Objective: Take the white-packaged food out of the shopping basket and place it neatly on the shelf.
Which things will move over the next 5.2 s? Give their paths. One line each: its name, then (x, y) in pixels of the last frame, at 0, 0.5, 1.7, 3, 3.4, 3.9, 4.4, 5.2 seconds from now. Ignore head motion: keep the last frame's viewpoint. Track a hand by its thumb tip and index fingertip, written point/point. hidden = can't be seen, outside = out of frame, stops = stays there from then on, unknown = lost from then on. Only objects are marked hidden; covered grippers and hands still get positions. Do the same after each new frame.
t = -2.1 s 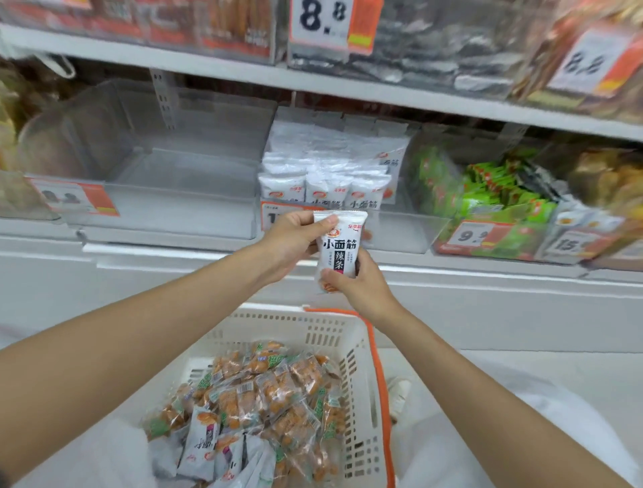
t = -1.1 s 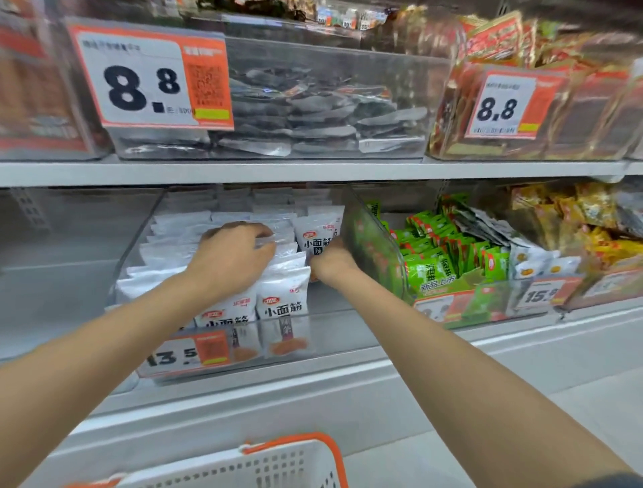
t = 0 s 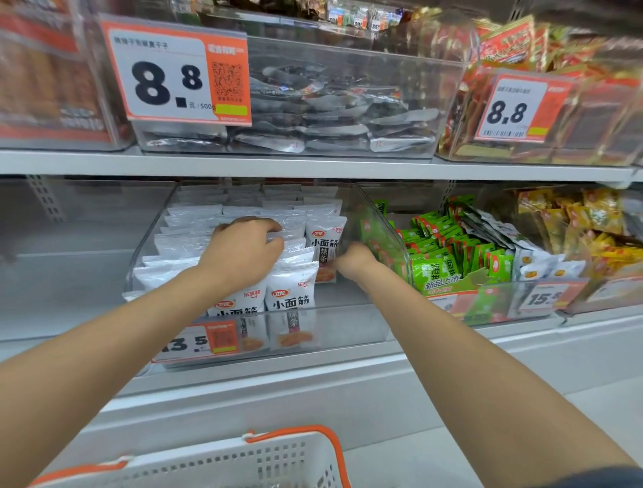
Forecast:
white snack packet: outside outside outside outside outside (248, 388) (350, 241) (327, 255)
left hand: (277, 234)/(281, 224) (244, 278)/(244, 281) outside outside outside (213, 407)/(220, 384) (302, 242)/(297, 224) (300, 245)/(292, 233)
right hand: (325, 266)/(332, 263) (306, 288)/(301, 285) outside (217, 437)/(218, 446) (186, 463)/(192, 457) (243, 439)/(242, 410) (348, 273)/(351, 263) (341, 273)/(343, 277)

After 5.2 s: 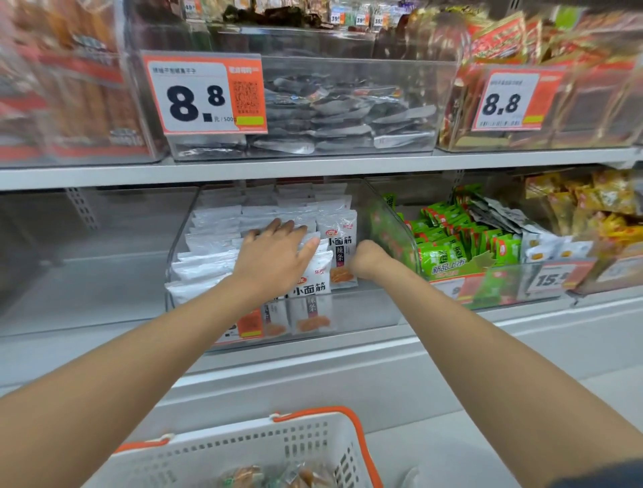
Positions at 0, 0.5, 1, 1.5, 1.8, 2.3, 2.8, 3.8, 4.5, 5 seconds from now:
white snack packet: outside outside outside outside outside (188, 475) outside (220, 462) (362, 233) (344, 254)
left hand: (314, 238)/(306, 228) (252, 319)/(245, 317) outside outside outside (184, 487)/(168, 453) outside outside/(237, 474) (305, 260)/(308, 233) (298, 267)/(299, 243)
right hand: (353, 264)/(355, 267) (288, 340)/(285, 339) outside outside outside (232, 432)/(247, 423) (228, 453)/(227, 454) (231, 477)/(234, 463) (368, 243)/(370, 239) (352, 269)/(353, 264)

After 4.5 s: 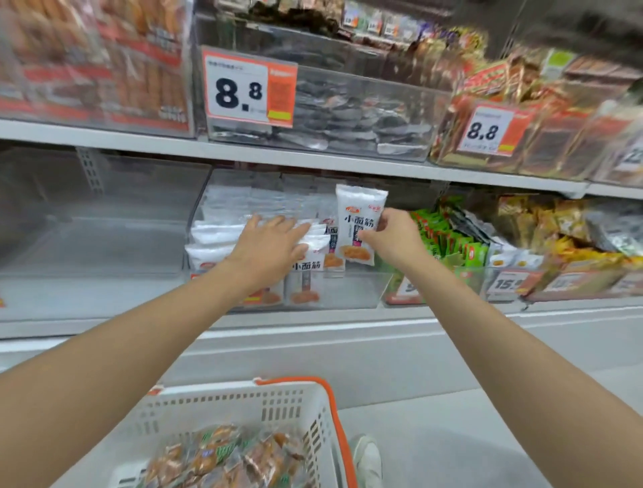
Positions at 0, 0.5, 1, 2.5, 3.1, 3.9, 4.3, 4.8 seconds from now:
white snack packet: (358, 224) (337, 244) (339, 243) (345, 239) (345, 239) (345, 239) hidden hidden
white snack packet: hidden hidden hidden outside (181, 450) (252, 354) (360, 225) (340, 244)
left hand: (306, 242)/(309, 220) (298, 248)/(301, 227) (303, 245)/(308, 216) outside (159, 416)/(170, 410) (243, 343)/(242, 325) (351, 216)/(351, 209) (323, 221)/(322, 223)
right hand: (361, 234)/(362, 231) (342, 257)/(343, 254) (352, 253)/(351, 255) outside (165, 473)/(175, 459) (253, 381)/(250, 362) (363, 255)/(359, 239) (340, 264)/(339, 260)

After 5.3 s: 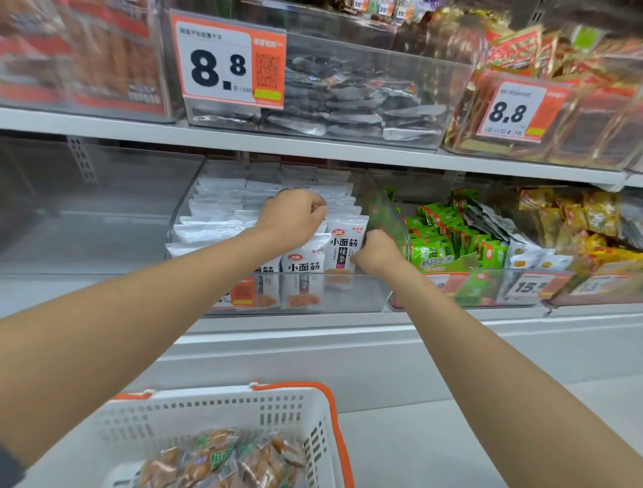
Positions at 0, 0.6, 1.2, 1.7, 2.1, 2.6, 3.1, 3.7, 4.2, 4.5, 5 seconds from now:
white snack packet: outside outside outside outside outside (138, 457) (176, 430) (326, 270) (351, 252) (345, 259) (344, 262)
left hand: (321, 206)/(324, 212) (208, 365)/(207, 370) outside outside outside (151, 405)/(149, 407) (162, 394)/(172, 398) (311, 242)/(317, 251) (335, 222)/(333, 227) (323, 223)/(325, 225) (318, 228)/(326, 232)
right hand: (356, 259)/(357, 256) (231, 387)/(229, 370) outside outside outside/(166, 462) (150, 475)/(153, 470) (176, 464)/(182, 442) (337, 293)/(333, 276) (355, 263)/(364, 267) (352, 266)/(356, 267) (352, 266)/(357, 235)

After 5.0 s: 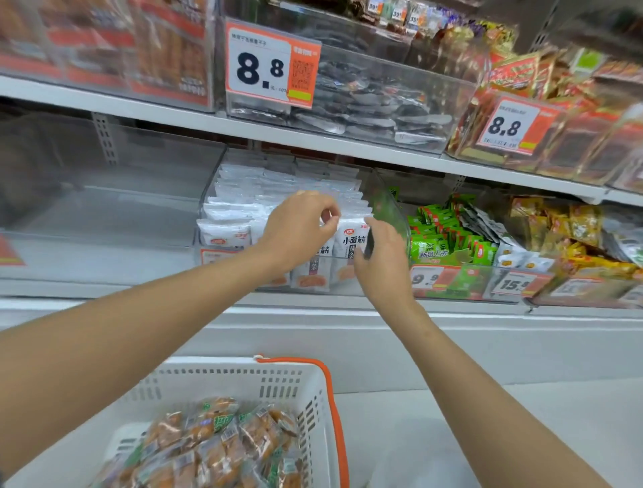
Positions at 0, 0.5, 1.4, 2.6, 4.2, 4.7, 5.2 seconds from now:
white snack packet: outside outside (178, 465) (333, 262) (348, 263) stops
left hand: (333, 215)/(339, 219) (141, 438)/(150, 432) (163, 440)/(158, 452) (332, 246)/(329, 240) outside unknown
right hand: (359, 252)/(365, 225) (217, 449)/(209, 436) outside/(202, 426) (330, 285)/(328, 270) outside unknown

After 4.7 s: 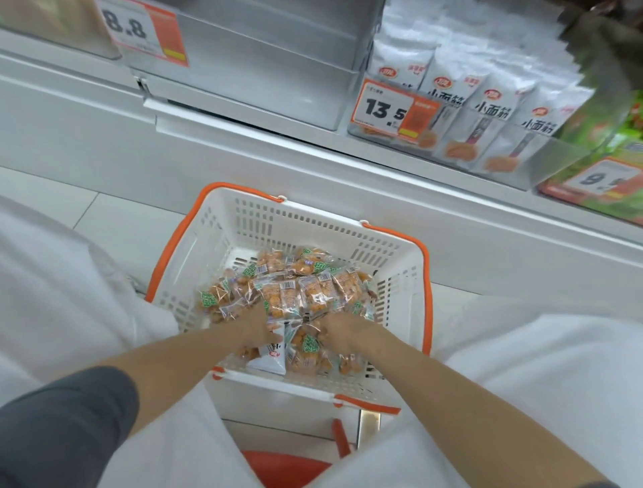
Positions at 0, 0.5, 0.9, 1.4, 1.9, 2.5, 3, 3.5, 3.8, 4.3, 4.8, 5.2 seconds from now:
white snack packet: (273, 337) (277, 330) (321, 224) (344, 217) (357, 245) (431, 199) (611, 77) (584, 99) (561, 119) (544, 130) (531, 132) (536, 131)

